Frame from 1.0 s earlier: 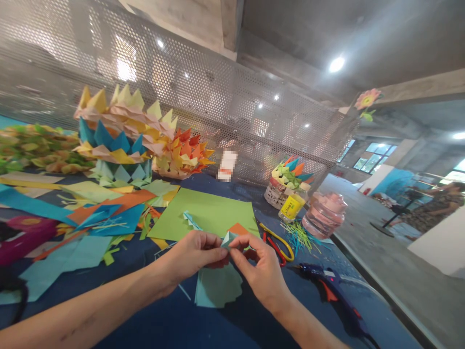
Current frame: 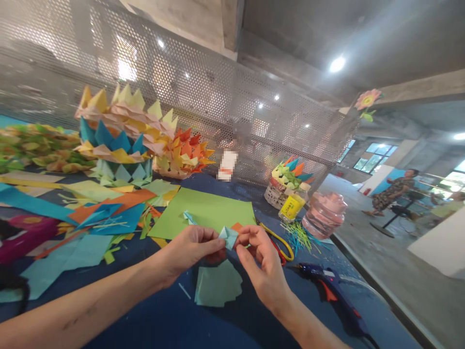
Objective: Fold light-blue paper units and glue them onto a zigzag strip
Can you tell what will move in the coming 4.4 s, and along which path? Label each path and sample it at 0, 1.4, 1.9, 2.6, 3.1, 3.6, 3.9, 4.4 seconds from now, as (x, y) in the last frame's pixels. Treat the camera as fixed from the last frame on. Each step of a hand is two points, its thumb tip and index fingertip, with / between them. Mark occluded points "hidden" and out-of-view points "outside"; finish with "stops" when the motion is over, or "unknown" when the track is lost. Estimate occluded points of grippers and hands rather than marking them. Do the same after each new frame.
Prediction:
left hand: (233, 241)/(225, 253) (234, 244)/(228, 253) (229, 256)/(223, 259) (232, 254)/(225, 258) (232, 249)/(224, 254) (233, 252)/(229, 258) (230, 255)/(226, 261) (234, 245)/(225, 253)
right hand: (239, 245)/(237, 235) (235, 245)/(241, 241) (234, 252)/(226, 242) (232, 249)/(231, 249) (231, 252)/(227, 242) (231, 250)/(227, 250) (233, 252)/(227, 253) (232, 251)/(235, 237)

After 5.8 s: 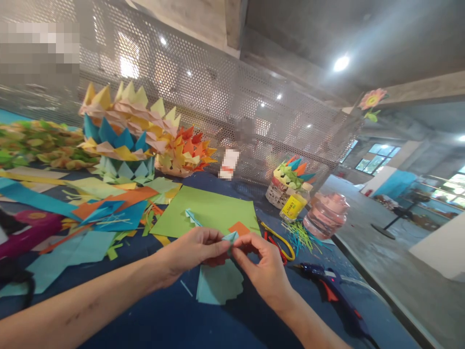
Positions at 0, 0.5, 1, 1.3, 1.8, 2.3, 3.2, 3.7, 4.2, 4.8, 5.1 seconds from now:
right hand: (233, 249)/(232, 249) (234, 250)/(232, 250) (234, 249)/(233, 244) (234, 249)/(232, 245) (236, 248)/(231, 245) (236, 249)/(231, 249) (235, 248)/(242, 234) (234, 247)/(232, 244) (238, 246)/(236, 234) (236, 248)/(231, 246) (234, 250)/(231, 249)

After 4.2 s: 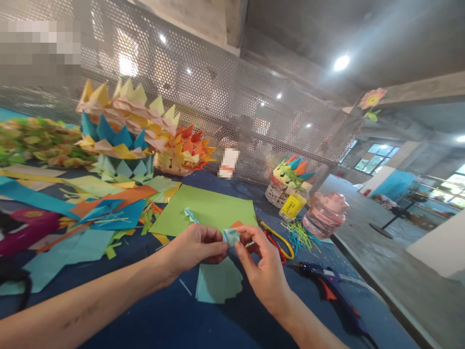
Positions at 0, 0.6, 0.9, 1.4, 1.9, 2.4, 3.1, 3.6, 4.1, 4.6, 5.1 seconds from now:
left hand: (235, 246)/(226, 254) (232, 250)/(223, 256) (232, 252)/(224, 260) (234, 253)/(227, 264) (236, 247)/(228, 261) (234, 250)/(226, 260) (232, 254)/(222, 265) (236, 242)/(229, 250) (232, 236)/(225, 238) (233, 241)/(226, 240) (233, 245)/(231, 242)
right hand: (238, 245)/(236, 233) (235, 247)/(231, 245) (233, 249)/(231, 248) (233, 252)/(234, 254) (231, 251)/(231, 253) (232, 251)/(232, 248) (232, 249)/(239, 231) (237, 238)/(236, 248) (234, 240)/(232, 244) (235, 238)/(235, 245) (235, 242)/(238, 247)

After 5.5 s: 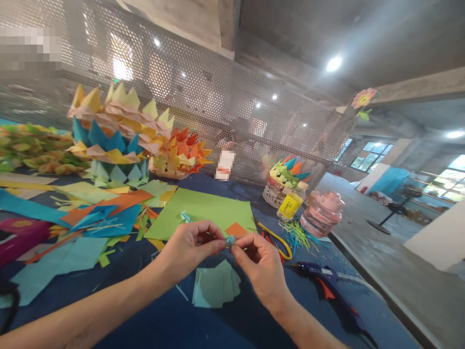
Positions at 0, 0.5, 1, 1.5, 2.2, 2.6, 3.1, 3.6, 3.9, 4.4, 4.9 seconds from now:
left hand: (228, 243)/(223, 241) (227, 243)/(223, 245) (226, 243)/(227, 247) (226, 243)/(225, 246) (224, 242)/(216, 250) (223, 234)/(219, 245) (226, 245)/(221, 244) (226, 247)/(224, 245) (225, 246)/(224, 241) (226, 248)/(225, 245) (229, 251)/(224, 248)
right hand: (231, 248)/(234, 253) (229, 251)/(235, 254) (229, 249)/(238, 239) (230, 247)/(239, 234) (235, 241)/(238, 234) (237, 242)/(239, 235) (230, 247)/(231, 246) (230, 248)/(230, 247) (229, 248)/(230, 245) (228, 249)/(229, 249) (228, 249)/(229, 249)

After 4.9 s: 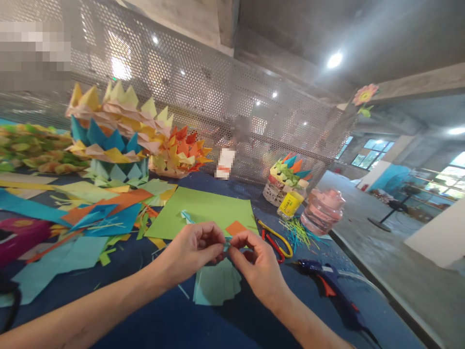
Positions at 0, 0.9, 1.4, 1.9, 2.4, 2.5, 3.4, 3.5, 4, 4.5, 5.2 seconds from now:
folded light-blue paper unit: (226, 247) (227, 246) (225, 252) (226, 249) (227, 244) (228, 243) (226, 250) (225, 252) (224, 249) (236, 239) (242, 257)
light-blue zigzag paper strip: (187, 216) (187, 216) (187, 216) (187, 216) (187, 216) (187, 216) (187, 216) (187, 216) (187, 216) (187, 216) (192, 224)
left hand: (229, 249)/(224, 246) (230, 248)/(223, 246) (226, 252)/(225, 249) (229, 254)/(225, 248) (228, 252)/(226, 243) (230, 252)/(229, 244) (226, 251)/(220, 257) (223, 254)/(216, 260) (223, 249)/(212, 257) (223, 240)/(216, 244) (221, 239)/(237, 238)
right hand: (228, 247)/(230, 247) (227, 249)/(228, 250) (228, 251)/(229, 251) (228, 251)/(229, 251) (225, 251)/(229, 255) (226, 249)/(230, 254) (226, 250)/(228, 256) (227, 252)/(229, 260) (226, 250)/(229, 256) (243, 237)/(238, 241) (301, 260)/(303, 270)

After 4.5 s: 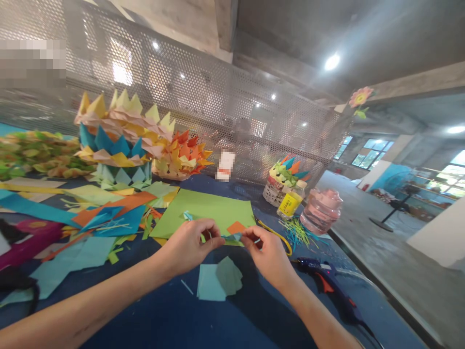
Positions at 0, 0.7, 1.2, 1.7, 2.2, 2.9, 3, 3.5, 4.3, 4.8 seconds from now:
folded light-blue paper unit: (237, 238) (242, 255) stops
light-blue zigzag paper strip: (188, 216) (194, 223) (197, 226) (198, 227) (206, 237) (210, 238) (210, 237) (210, 236) (211, 236) (207, 234)
dark blue hot glue gun: (323, 276) (329, 279) (332, 280) (349, 273) (334, 284) (300, 293) (299, 292) (293, 295) (300, 299) (341, 289)
left hand: (224, 238)/(217, 243) (222, 239)/(237, 237) (225, 240)/(234, 236) (220, 240)/(232, 242) (235, 261)/(240, 260) (236, 272)/(239, 278) (235, 274)/(240, 279) (235, 274)/(239, 282) (236, 273)/(239, 279) (233, 262)/(235, 269)
right hand: (243, 236)/(239, 240) (299, 257)/(300, 267) (335, 295)/(336, 297) (335, 292)/(328, 281) (315, 298)/(315, 301) (287, 305)/(288, 293) (287, 306)/(288, 292) (287, 312)/(288, 302) (294, 316)/(290, 298) (318, 303)/(332, 308)

